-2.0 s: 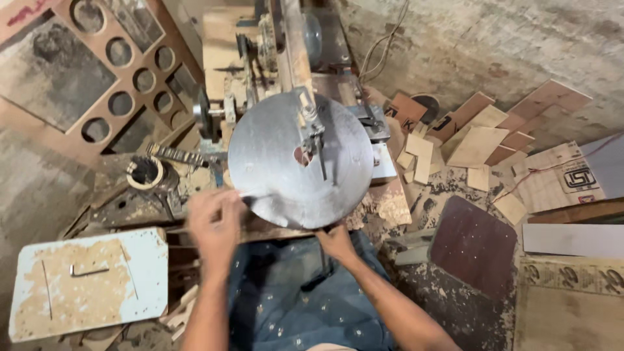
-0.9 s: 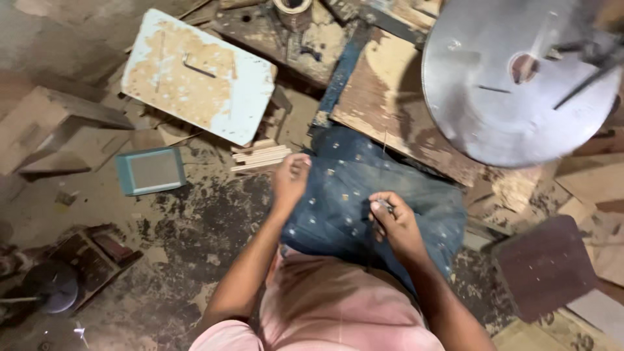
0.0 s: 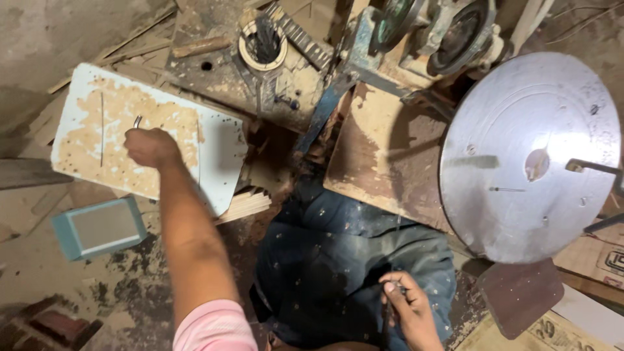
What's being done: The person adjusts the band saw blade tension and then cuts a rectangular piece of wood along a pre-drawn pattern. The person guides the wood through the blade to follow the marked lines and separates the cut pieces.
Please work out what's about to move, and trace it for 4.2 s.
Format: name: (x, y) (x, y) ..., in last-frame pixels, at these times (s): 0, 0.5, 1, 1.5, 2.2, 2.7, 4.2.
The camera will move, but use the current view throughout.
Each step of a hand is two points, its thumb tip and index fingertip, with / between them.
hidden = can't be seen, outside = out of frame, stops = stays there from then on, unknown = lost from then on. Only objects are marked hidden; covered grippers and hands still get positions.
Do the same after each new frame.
L-shaped metal hex key: (138, 125) hidden hidden hidden (379, 289) hidden (357, 286)
metal blade clamp with rod: (398, 290) (371, 273) (380, 286) (366, 285) (348, 273) (336, 267) (335, 283)
left hand: (146, 127)/(138, 133) (335, 245)/(340, 224) (395, 289)/(392, 291) (391, 288)/(384, 286) (345, 257)/(354, 268) (343, 259)/(346, 271) (347, 275)/(346, 275)
right hand: (388, 285)/(381, 280) (361, 277)/(368, 259) (403, 280)/(388, 277) (381, 274)/(370, 272) (380, 267)/(376, 280) (358, 273)/(359, 287) (367, 290)/(355, 295)

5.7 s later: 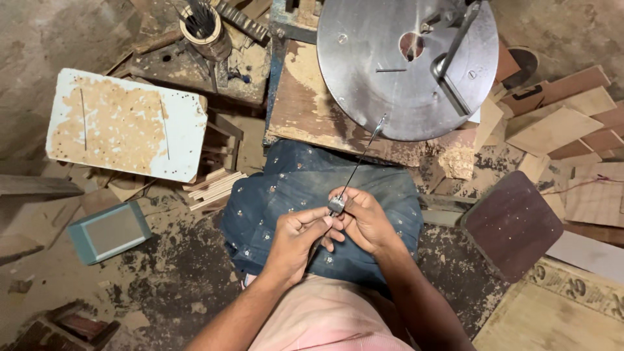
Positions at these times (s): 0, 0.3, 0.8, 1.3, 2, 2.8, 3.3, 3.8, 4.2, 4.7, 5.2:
metal blade clamp with rod: (335, 207) (331, 206) (300, 205) (245, 210) (231, 223) (221, 244) (271, 182) (340, 201) (347, 205) (346, 203) (342, 206)
thin saw blade: (363, 158) (359, 157) (322, 155) (250, 31) (188, 36) hidden hidden hidden hidden hidden hidden
thin saw blade: (165, 129) (165, 129) (165, 129) (165, 129) (176, 133) (189, 138) (298, 162) (384, 158) (377, 170) (383, 161) (378, 159)
left hand: (329, 220)/(339, 213) (323, 221)/(335, 214) (290, 221)/(300, 213) (242, 218)/(249, 213) (229, 232)/(237, 234) (220, 255)/(229, 256) (264, 199)/(272, 201) (333, 216)/(338, 205) (341, 219)/(345, 207) (340, 218)/(344, 206) (337, 218)/(343, 221)
right hand: (343, 194)/(333, 197) (343, 194)/(330, 202) (321, 178)/(313, 167) (258, 40)/(256, 41) (181, 50)/(181, 44) (176, 142)/(183, 135) (303, 160)/(301, 149) (361, 186)/(357, 174) (360, 197)/(356, 185) (359, 195)/(356, 183) (359, 200)/(355, 175)

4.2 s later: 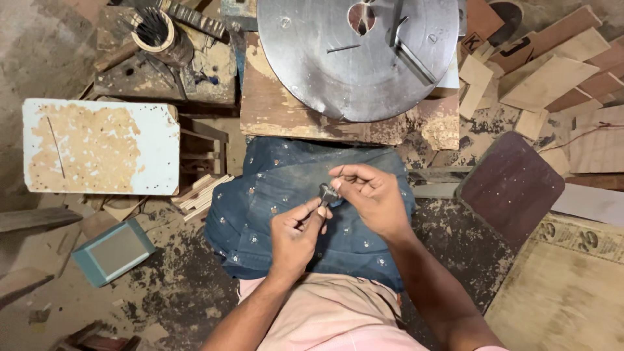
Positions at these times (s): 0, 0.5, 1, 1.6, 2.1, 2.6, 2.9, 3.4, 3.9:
L-shaped metal hex key: (413, 60) (413, 60) (413, 60) (413, 60) (413, 60) (413, 60) (413, 60) (428, 38) (348, 247)
metal blade clamp with rod: (328, 194) (326, 192) (320, 196) (325, 207) (322, 209) (317, 205) (319, 212) (300, 210) (309, 236)
thin saw blade: (353, 154) (357, 143) (351, 142) (342, 185) (347, 170) (355, 165) (359, 170) (312, 152) (299, 180)
left hand: (323, 209)/(327, 197) (322, 208)/(325, 196) (317, 209)/(324, 211) (320, 219)/(330, 228) (316, 221)/(321, 217) (313, 221)/(312, 210) (312, 226)/(314, 215) (293, 221)/(304, 227) (300, 249)/(311, 248)
right hand: (338, 184)/(333, 173) (337, 182)/(333, 171) (337, 187)/(330, 163) (339, 198)/(326, 208) (333, 196)/(328, 191) (338, 189)/(337, 188) (375, 154)/(372, 155) (422, 49)/(430, 38) (349, 264)/(358, 229)

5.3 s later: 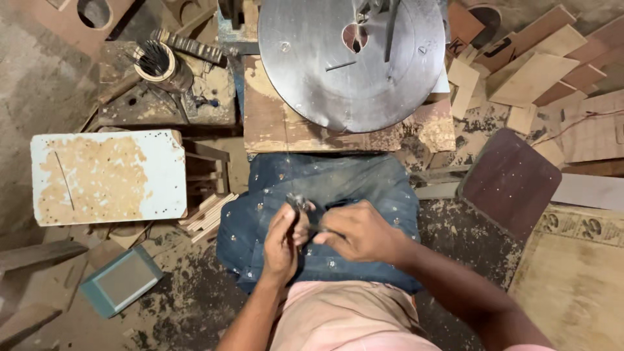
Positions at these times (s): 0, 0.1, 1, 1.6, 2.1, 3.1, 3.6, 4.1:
L-shaped metal hex key: (322, 231) (326, 238) (309, 223) (327, 231) (361, 108) (343, 153) (356, 166) (296, 182)
metal blade clamp with rod: (296, 204) (287, 200) (290, 215) (310, 196) (347, 61) (324, 91) (340, 118) (224, 212)
thin saw blade: (291, 168) (289, 168) (273, 166) (285, 104) (300, 20) hidden hidden hidden
left hand: (288, 210)/(307, 207) (281, 206)/(300, 198) (288, 213)/(297, 214) (324, 195)/(322, 196) (356, 62)/(359, 65) (289, 63)/(317, 89) (317, 93)/(336, 125) (229, 188)/(232, 200)
right hand: (322, 242)/(333, 235) (323, 241)/(331, 234) (309, 229)/(325, 228) (327, 239)/(330, 214) (387, 114)/(383, 98) (345, 151)/(351, 130) (346, 165)/(338, 122) (286, 197)/(288, 210)

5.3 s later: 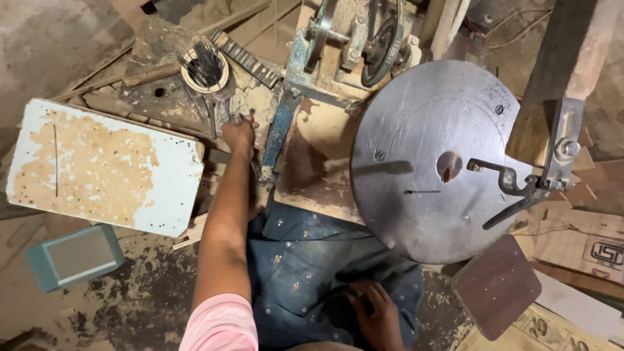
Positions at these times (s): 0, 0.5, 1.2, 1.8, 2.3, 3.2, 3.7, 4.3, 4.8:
metal blade clamp with rod: hidden hidden (343, 261) (379, 232) (407, 216) (463, 184) (450, 176) stops
small metal nail pin: (422, 192) (422, 192) (422, 192) (428, 185) (335, 217) (385, 160) (396, 161) (407, 165) (404, 166)
left hand: (253, 108)/(253, 112) (251, 122)/(246, 117) (363, 247)/(360, 223) (410, 192)/(412, 178) (333, 220)/(335, 211) (393, 163)/(389, 153) (395, 161)/(395, 151) (402, 167)/(405, 154) (395, 165)/(400, 153)
right hand: (352, 298)/(355, 286) (362, 294)/(364, 283) (344, 265)/(339, 254) (380, 217)/(377, 207) (396, 185)/(413, 167) (459, 186)/(475, 174) (429, 173)/(448, 171) stops

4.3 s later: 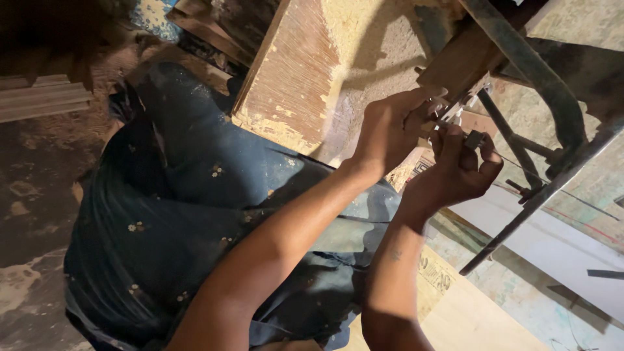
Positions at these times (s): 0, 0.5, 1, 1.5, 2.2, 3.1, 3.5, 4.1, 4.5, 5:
printed rectangular plywood piece: hidden hidden hidden hidden hidden outside outside (284, 222) (278, 216) (276, 222)
left hand: (428, 109)/(442, 94) (420, 103)/(436, 89) (421, 125)/(439, 108) (383, 191)/(401, 160) outside outside unknown
right hand: (458, 129)/(481, 134) (458, 129)/(480, 134) (455, 128)/(478, 132) (421, 157)/(445, 150) (416, 221)/(417, 220) (403, 205)/(408, 204) (369, 229)/(372, 223) (347, 219)/(350, 206) (323, 222)/(342, 203) (294, 256)/(329, 223)

